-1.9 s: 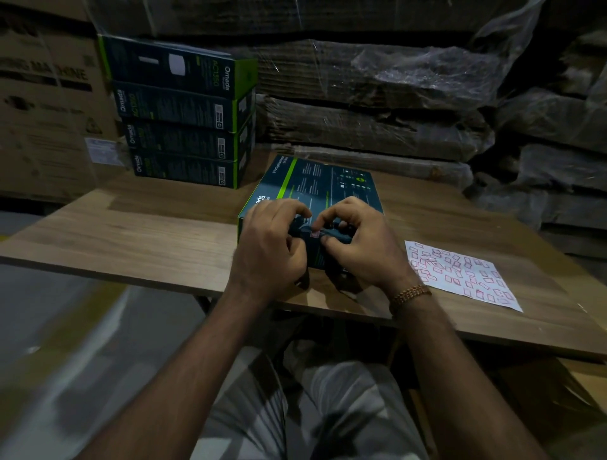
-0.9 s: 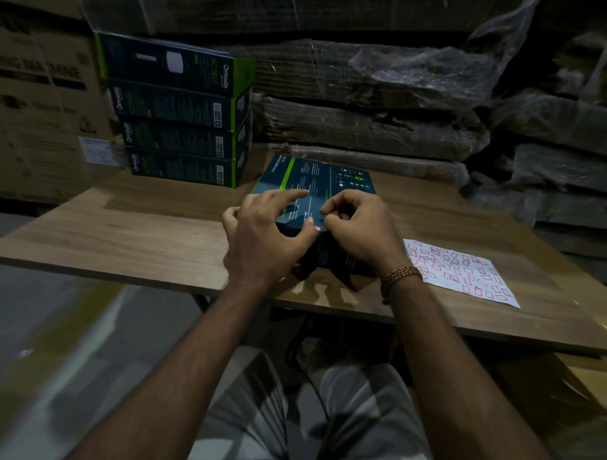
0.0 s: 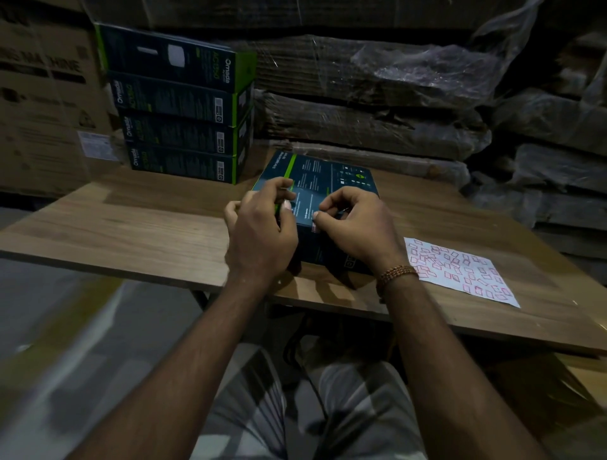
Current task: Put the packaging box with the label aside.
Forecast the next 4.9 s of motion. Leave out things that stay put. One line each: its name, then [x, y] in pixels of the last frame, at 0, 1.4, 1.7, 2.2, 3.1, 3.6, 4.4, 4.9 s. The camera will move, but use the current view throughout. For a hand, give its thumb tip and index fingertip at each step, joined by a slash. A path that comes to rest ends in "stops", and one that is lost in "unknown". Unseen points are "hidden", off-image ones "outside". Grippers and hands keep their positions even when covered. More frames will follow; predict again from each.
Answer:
left hand: [283, 202]/[287, 181] [293, 206]/[291, 183] [292, 206]/[291, 183] [291, 206]/[290, 183] [292, 207]/[292, 184] [289, 206]/[289, 186] [256, 194]/[249, 183] [275, 194]/[261, 183]
right hand: [315, 213]/[323, 207] [314, 231]/[326, 212] [312, 232]/[326, 213] [312, 228]/[325, 213] [310, 223]/[319, 214] [334, 211]/[334, 203] [322, 263]/[354, 213] [335, 265]/[335, 221]

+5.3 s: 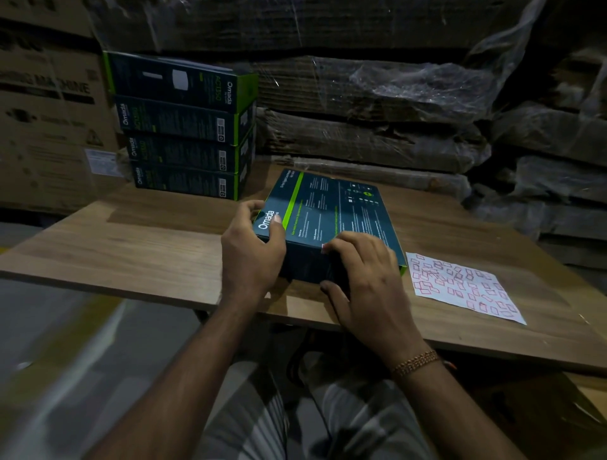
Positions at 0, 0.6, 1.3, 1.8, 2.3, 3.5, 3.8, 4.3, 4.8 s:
dark teal Omada switch box: [327, 223] [327, 223] [326, 218] [325, 217] [325, 218] [330, 227] [336, 245] [345, 233] [405, 154]
left hand: [275, 214]/[262, 202] [290, 218]/[275, 200] [319, 253]/[315, 218] [317, 251]/[312, 211] [313, 249]/[311, 211] [279, 218]/[265, 208] [285, 233]/[261, 233] [254, 182]/[255, 203] [347, 201]/[383, 241]
right hand: [326, 284]/[331, 246] [325, 268]/[335, 232] [338, 257]/[340, 235] [336, 255]/[339, 232] [336, 256]/[335, 239] [318, 302]/[352, 239] [334, 341]/[360, 257] [351, 302]/[387, 242] [382, 190]/[429, 189]

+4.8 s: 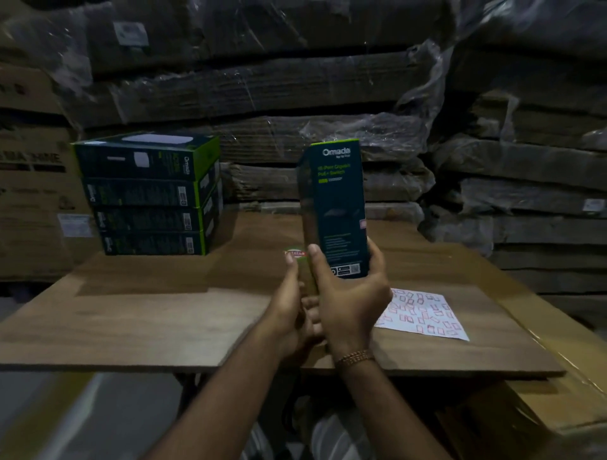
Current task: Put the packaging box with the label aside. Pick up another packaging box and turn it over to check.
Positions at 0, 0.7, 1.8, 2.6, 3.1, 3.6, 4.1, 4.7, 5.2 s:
dark teal Omada switch box: [334, 211] [355, 234] [395, 239] [404, 237] stops
left hand: [295, 253]/[332, 283] [315, 238]/[328, 247] [391, 258]/[365, 233] [397, 262]/[370, 241] [394, 263]/[373, 241] [372, 260]/[350, 239] [317, 257]/[317, 252] [135, 163]/[129, 154] [133, 160]/[56, 137]
right hand: [316, 245]/[357, 237] [388, 234]/[455, 216] [422, 266]/[444, 254] [440, 267]/[456, 255] [448, 269]/[458, 257] [455, 276]/[461, 255] [383, 258]/[386, 250] [206, 200]/[215, 186] [166, 172]/[199, 134]

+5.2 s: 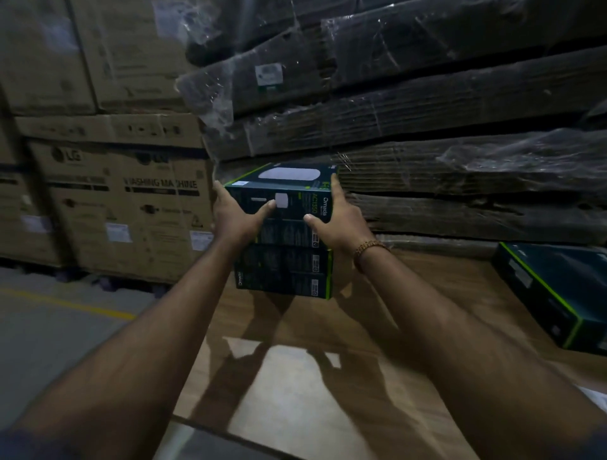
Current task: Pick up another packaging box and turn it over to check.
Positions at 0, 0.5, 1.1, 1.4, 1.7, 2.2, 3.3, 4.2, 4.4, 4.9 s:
teal and green Omada AC1350 box: [281, 191] [285, 196] [363, 228] [435, 274] [489, 356] [502, 405] [426, 404] [506, 448] [504, 448] [468, 425]
left hand: [274, 201]/[212, 180] [273, 193]/[230, 194] [340, 219]/[278, 208] [414, 278]/[332, 254] [453, 373]/[372, 333] [393, 430]/[345, 399] [435, 418]/[379, 376] [348, 406]/outside [346, 406]/[388, 429] [348, 418]/[339, 419]
right hand: [305, 215]/[339, 173] [314, 220]/[337, 186] [403, 277]/[443, 221] [505, 351]/[573, 277] outside outside outside outside outside outside

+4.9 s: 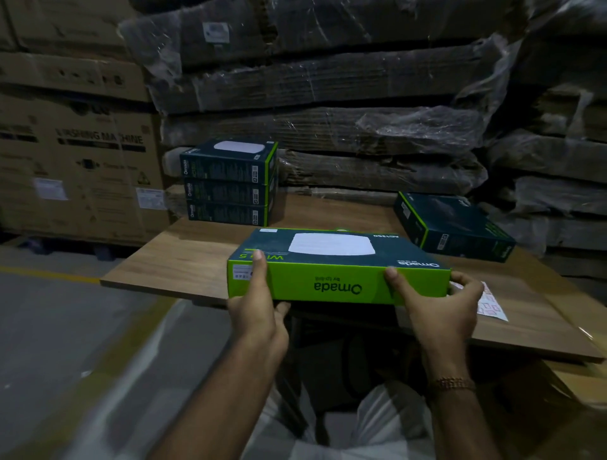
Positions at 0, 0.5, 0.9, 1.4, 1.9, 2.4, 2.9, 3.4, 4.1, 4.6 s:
teal and green Omada AC1350 box: [337, 265] [333, 278] [336, 280] [351, 284] [370, 277] [366, 271] [355, 264] [362, 240] [335, 251] [346, 238]
left hand: [263, 252]/[260, 261] [293, 264]/[294, 273] [332, 272]/[265, 281] [338, 280]/[278, 261] [339, 269]/[327, 254] [291, 237]/[317, 242] [301, 235]/[291, 230] [290, 190]/[304, 218] [303, 210]/[268, 226] [343, 202]/[286, 185]
right hand: [390, 269]/[443, 274] [437, 264]/[408, 271] [418, 280]/[424, 261] [425, 274]/[429, 270] [433, 263]/[448, 270] [409, 282]/[433, 257] [399, 276]/[421, 253] [422, 247]/[450, 216] [377, 272]/[415, 258] [405, 249]/[391, 257]

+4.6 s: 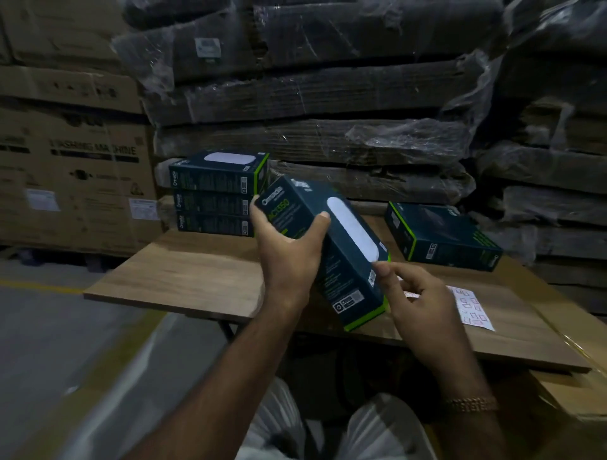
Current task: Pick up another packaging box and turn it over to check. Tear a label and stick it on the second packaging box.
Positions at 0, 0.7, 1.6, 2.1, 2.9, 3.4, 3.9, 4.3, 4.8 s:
teal and green Omada AC1350 box: [330, 248] [370, 228] [347, 261] [331, 264] stops
left hand: [324, 214]/[270, 197] [365, 264]/[372, 165] [306, 295]/[311, 246] [305, 308]/[281, 253] [334, 306]/[334, 274] [415, 327]/[436, 298] [439, 319]/[428, 276] [433, 316]/[433, 271] [429, 317]/[418, 263]
right hand: [384, 260]/[372, 268] [418, 215]/[372, 208] [410, 272]/[393, 275] [384, 294]/[380, 298] [383, 306]/[395, 288] [437, 324]/[461, 319] [479, 326]/[472, 300] [458, 309]/[439, 294] [454, 308]/[435, 300]

